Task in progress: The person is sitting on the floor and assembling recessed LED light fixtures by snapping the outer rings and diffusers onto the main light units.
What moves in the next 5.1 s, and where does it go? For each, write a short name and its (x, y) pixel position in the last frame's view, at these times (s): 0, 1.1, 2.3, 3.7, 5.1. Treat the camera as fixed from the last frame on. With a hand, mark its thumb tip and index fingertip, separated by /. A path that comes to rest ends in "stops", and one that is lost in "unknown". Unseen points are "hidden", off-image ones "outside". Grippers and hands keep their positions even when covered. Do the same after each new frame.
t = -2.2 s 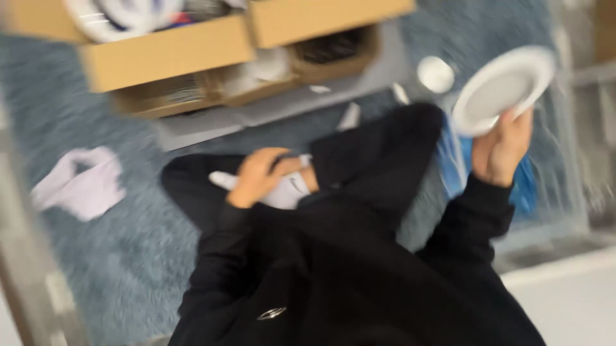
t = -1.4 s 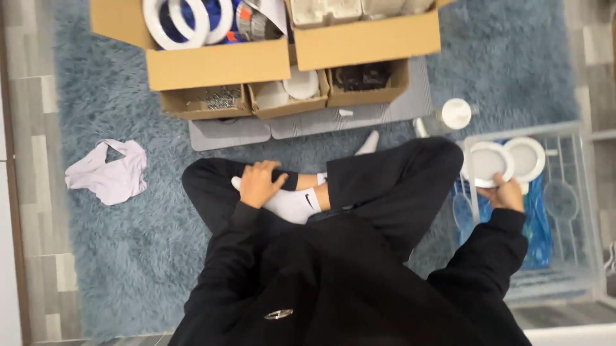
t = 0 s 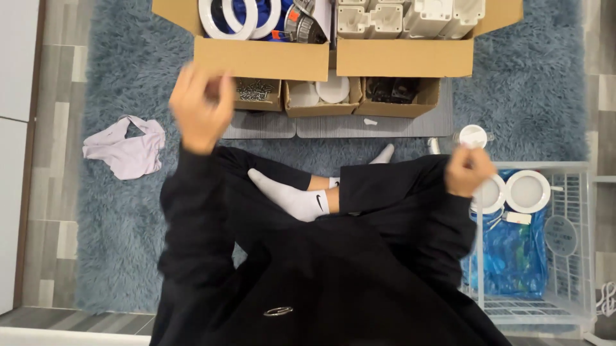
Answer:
white plastic outer ring: (228, 12) (230, 7) (255, 102) (290, 84) (357, 63)
frosted round diffuser disc: (332, 88) (332, 88) (332, 88) (360, 67) (357, 65)
left hand: (226, 76)/(223, 72) (242, 2)/(223, 7) (271, 138)/(242, 123) (302, 126)/(277, 103) (367, 98)/(346, 75)
right hand: (466, 146)/(465, 166) (432, 140)/(436, 157) (305, 113)/(322, 109) (382, 71)/(371, 69) (370, 70)/(374, 53)

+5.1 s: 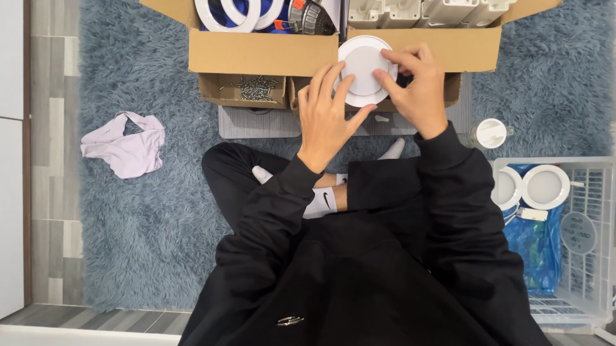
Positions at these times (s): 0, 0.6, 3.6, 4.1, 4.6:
grey finned light unit with orange clips: (302, 15) (302, 15) hidden (279, 2) (371, 85)
right hand: (378, 73)/(383, 55) (366, 81)/(365, 65) (371, 97)/(374, 80) (385, 88)/(388, 70) (389, 93)/(392, 60)

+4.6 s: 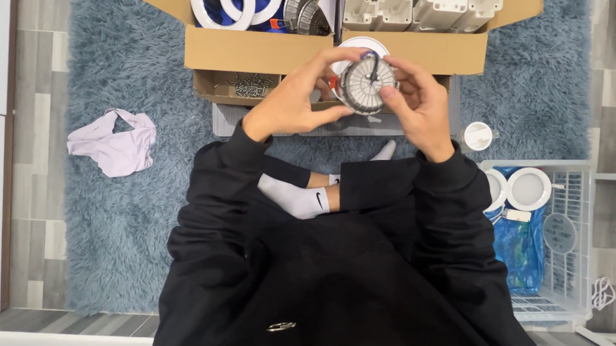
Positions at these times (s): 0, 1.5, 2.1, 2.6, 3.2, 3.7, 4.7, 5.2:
white plastic outer ring: (362, 63) (359, 74) (361, 72) (375, 91) (354, 184) (334, 200) (363, 223) (371, 212)
grey finned light unit with orange clips: (367, 84) (361, 68) (360, 70) (368, 90) (343, 179) (329, 194) (348, 209) (344, 201)
left hand: (345, 115)/(357, 56) (350, 78)/(346, 51) (362, 94)/(357, 55) (378, 117)/(361, 77) (352, 204)/(349, 154) (342, 218)/(334, 170) (359, 231)/(354, 187) (359, 230)/(356, 185)
right hand: (383, 92)/(387, 61) (372, 72)/(381, 59) (369, 74)/(380, 62) (376, 110)/(393, 71) (336, 216)/(353, 145) (329, 230)/(336, 157) (350, 245)/(359, 170) (376, 186)/(363, 171)

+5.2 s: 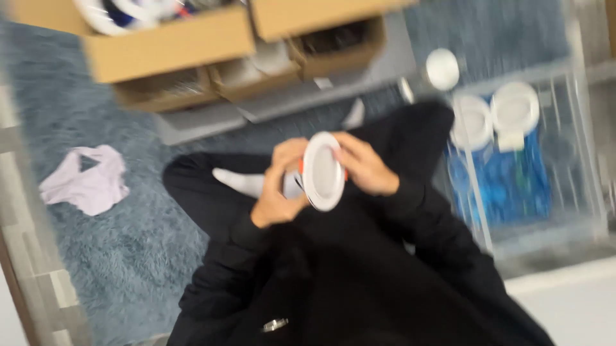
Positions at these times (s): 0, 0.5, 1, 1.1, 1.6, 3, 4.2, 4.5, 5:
white plastic outer ring: (323, 172) (515, 113) (539, 138) (526, 133) (506, 126) stops
frosted round diffuser disc: (324, 172) (515, 113) (539, 138) (526, 133) (506, 127) stops
grey finned light unit with orange clips: (305, 171) (508, 141) hidden hidden hidden hidden hidden hidden hidden
white plastic outer ring: (114, 8) (114, 8) (114, 8) (114, 8) (114, 8) hidden (205, 50) (209, 47) (215, 46)
left hand: (322, 195)/(308, 151) (287, 171)/(287, 153) (266, 169)/(265, 162) (263, 168)/(263, 163) (267, 163)/(267, 152) unknown
right hand: (339, 150)/(325, 140) (529, 123)/(543, 110) (549, 150)/(547, 153) (543, 144)/(540, 149) (536, 129)/(560, 133) (399, 103)/(400, 95) (248, 113)/(261, 94) (251, 110)/(270, 86) (255, 107)/(283, 79)

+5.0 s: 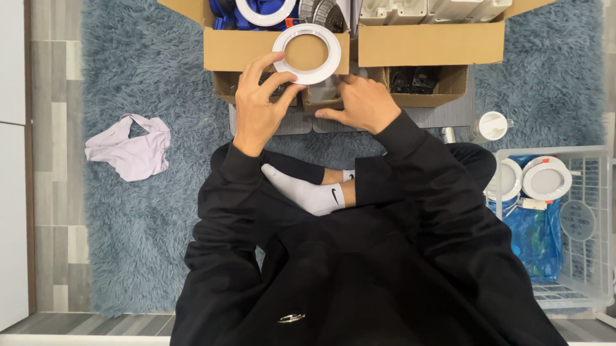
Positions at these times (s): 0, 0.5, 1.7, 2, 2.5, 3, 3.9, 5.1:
white plastic outer ring: (306, 54) (317, 56) (375, 54) (376, 56) (376, 55) (386, 57) (384, 69) (377, 58)
frosted round diffuser disc: hidden (361, 91) (375, 55) (376, 56) (376, 55) (386, 60) (384, 74) (377, 58)
left hand: (303, 86)/(294, 81) (307, 85)/(304, 81) (367, 86)/(357, 63) (368, 87)/(360, 64) (374, 87)/(360, 67) (386, 82)/(365, 80) (383, 99)/(370, 82) (377, 81)/(364, 57)
right hand: (318, 115)/(349, 92) (379, 91)/(375, 81) (393, 48)/(397, 35) (385, 52)/(391, 39) (386, 59)/(384, 51) (401, 61)/(419, 28) (390, 82)/(406, 49) (400, 58)/(412, 32)

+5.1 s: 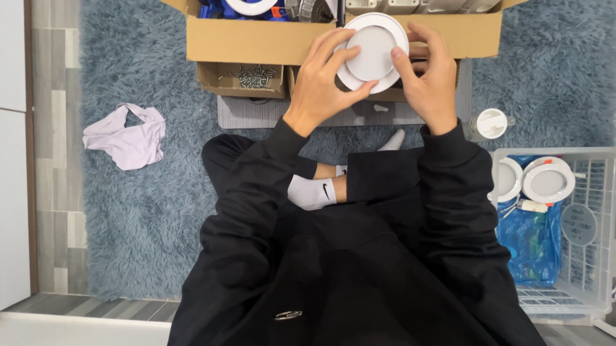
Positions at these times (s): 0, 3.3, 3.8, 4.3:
white plastic outer ring: (372, 53) (367, 51) (363, 43) (363, 43)
grey finned light unit with orange clips: (304, 8) hidden (377, 65) (378, 60)
right hand: (395, 54)/(408, 27) (390, 68)/(397, 49) (402, 80)/(404, 53) (407, 62)/(414, 30)

